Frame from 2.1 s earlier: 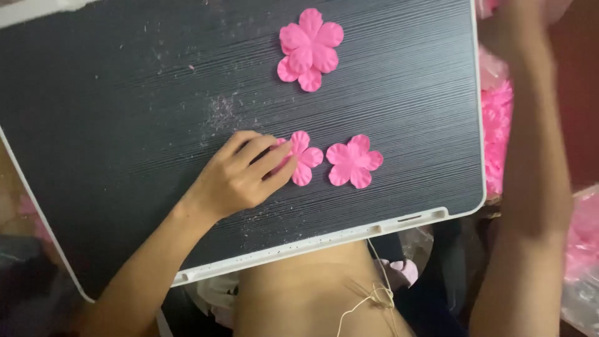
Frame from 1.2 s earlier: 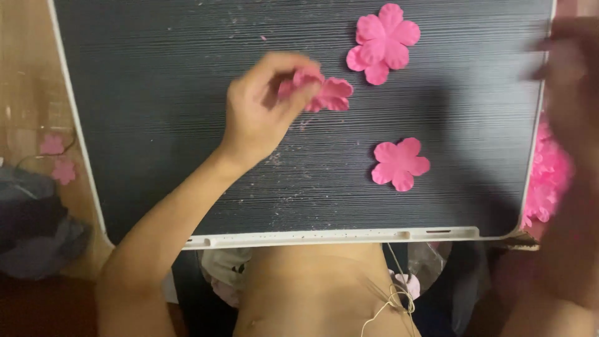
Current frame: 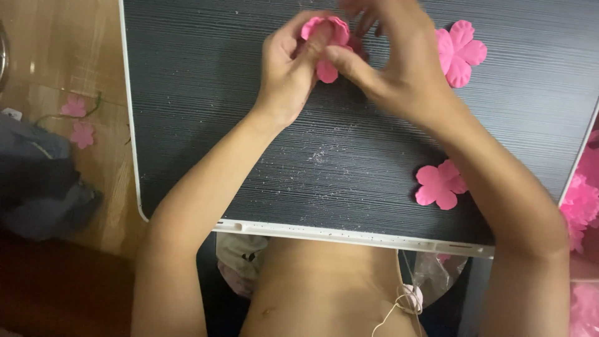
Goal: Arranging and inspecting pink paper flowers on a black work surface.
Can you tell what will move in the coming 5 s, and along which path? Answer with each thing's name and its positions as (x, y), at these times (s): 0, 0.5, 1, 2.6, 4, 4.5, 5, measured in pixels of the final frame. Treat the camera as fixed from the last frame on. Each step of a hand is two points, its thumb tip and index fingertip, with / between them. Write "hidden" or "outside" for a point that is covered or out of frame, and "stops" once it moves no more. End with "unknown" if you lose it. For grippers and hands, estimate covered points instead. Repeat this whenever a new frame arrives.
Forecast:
stack of pink paper flowers: (326, 45) (332, 34) (331, 51) (338, 64) (340, 67) (339, 55) (341, 62)
bunch of loose pink paper flowers: hidden hidden hidden (405, 43) (397, 48) (407, 42) (417, 35)
left hand: (326, 29)/(338, 25) (338, 34)/(346, 24) (347, 46)/(346, 50) (354, 47)/(356, 51) (337, 45)/(345, 70) (343, 44)/(353, 28) (351, 47)/(337, 74)
right hand: (326, 44)/(341, 17) (358, 15)/(363, 36) (345, 15)/(337, 46) (409, 24)/(419, 60) (356, 34)/(372, 67) unknown

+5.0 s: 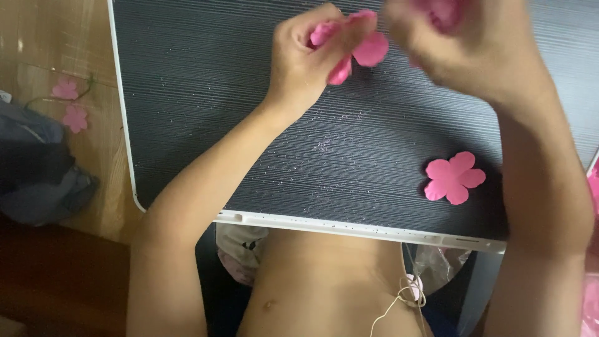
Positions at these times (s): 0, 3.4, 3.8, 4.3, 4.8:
stack of pink paper flowers: (350, 45) (355, 47) (356, 41) (346, 49) (352, 75)
bunch of loose pink paper flowers: (438, 15) (431, 27) (454, 18) (407, 42) (408, 36)
left hand: (363, 28)/(345, 59) (350, 35)/(345, 64) (354, 20)/(369, 20) (350, 29)/(362, 36) (389, 68)/(380, 65)
right hand: (356, 26)/(384, 29) (376, 15)/(387, 42) outside/(424, 28) (371, 27)/(387, 39) (364, 45)/(371, 27)

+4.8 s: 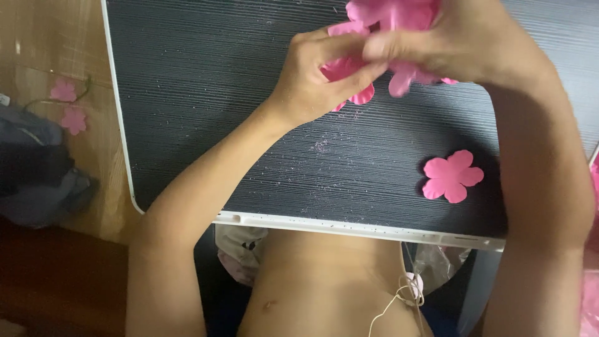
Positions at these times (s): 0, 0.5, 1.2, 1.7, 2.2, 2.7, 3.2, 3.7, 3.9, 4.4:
stack of pink paper flowers: (348, 73) (353, 73) (341, 45) (346, 61) (349, 99) (349, 99) (353, 17) (343, 29) (344, 35) (345, 36)
bunch of loose pink paper flowers: (404, 34) (398, 44) (402, 35) (405, 42) (411, 37) (376, 76) (428, 32) (417, 35) (412, 39) (421, 38)
left hand: (386, 66)/(377, 63) (383, 69)/outside (355, 28)/(367, 18) (357, 45)/(346, 65) (358, 25)/(354, 18) (340, 15)/(355, 8) (364, 34)/(363, 17) (352, 19)/(346, 42) (359, 28)/(354, 44) (342, 13)/(354, 21)
right hand: (359, 43)/(367, 24) (361, 51)/(359, 41) (346, 54)/(364, 34) (360, 40)/(365, 33) outside/(397, 28) (369, 109)/(367, 100) (377, 11)/(369, 17) (363, 15)/(375, 37) (367, 5)/(378, 42) (364, 6)/(373, 53)

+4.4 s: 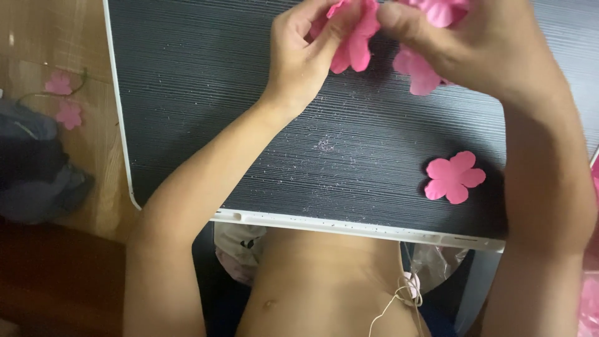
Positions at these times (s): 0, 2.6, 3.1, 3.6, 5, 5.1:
stack of pink paper flowers: (353, 34) (355, 19) (340, 25) (357, 10) (349, 32) (343, 30)
bunch of loose pink paper flowers: (431, 37) hidden (416, 19) hidden hidden (433, 24)
left hand: (350, 10)/(362, 19) (357, 12)/(352, 4) (359, 9)/(341, 2) (338, 4)/(342, 16) (352, 11)/(340, 14) (354, 7)/(334, 22)

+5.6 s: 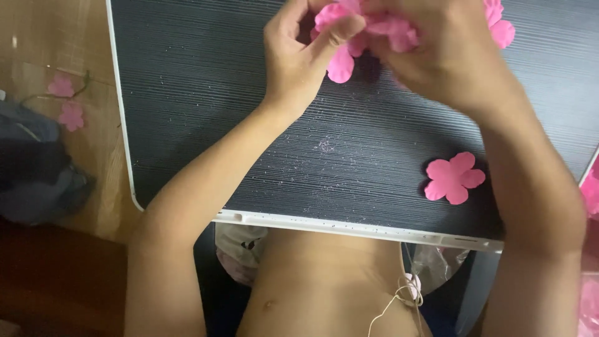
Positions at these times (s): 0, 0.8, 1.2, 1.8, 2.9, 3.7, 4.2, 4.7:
stack of pink paper flowers: (343, 36) (340, 21) (354, 33) (357, 33) (375, 18) (361, 17) (356, 1) (336, 6)
bunch of loose pink paper flowers: (395, 34) (391, 37) (425, 35) (406, 38) hidden (412, 33) (475, 13) outside
left hand: (356, 26)/(336, 27) (355, 18)/(331, 34) (361, 35)/(350, 20) (350, 35)/(342, 39) (357, 14)/(362, 2) (358, 15)/(356, 21) outside/(341, 13) outside/(309, 19)
right hand: (361, 29)/(337, 10) (342, 55)/(350, 6) (390, 3)/(396, 34) (361, 36)/(361, 33) unknown

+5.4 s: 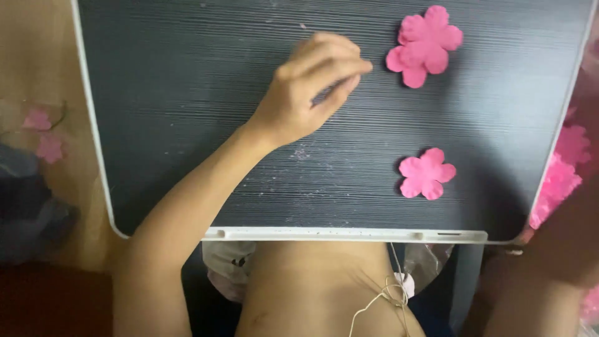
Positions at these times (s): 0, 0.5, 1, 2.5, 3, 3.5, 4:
stack of pink paper flowers: (431, 38) (433, 36) (403, 52) (315, 32) (332, 28) (332, 29) (311, 33)
left hand: (357, 76)/(368, 72) (410, 54)/(419, 56) (386, 58)/(376, 55) (321, 15)/(311, 27) (317, 16)/(324, 23) (320, 18)/(321, 22) (325, 21)/(327, 19)

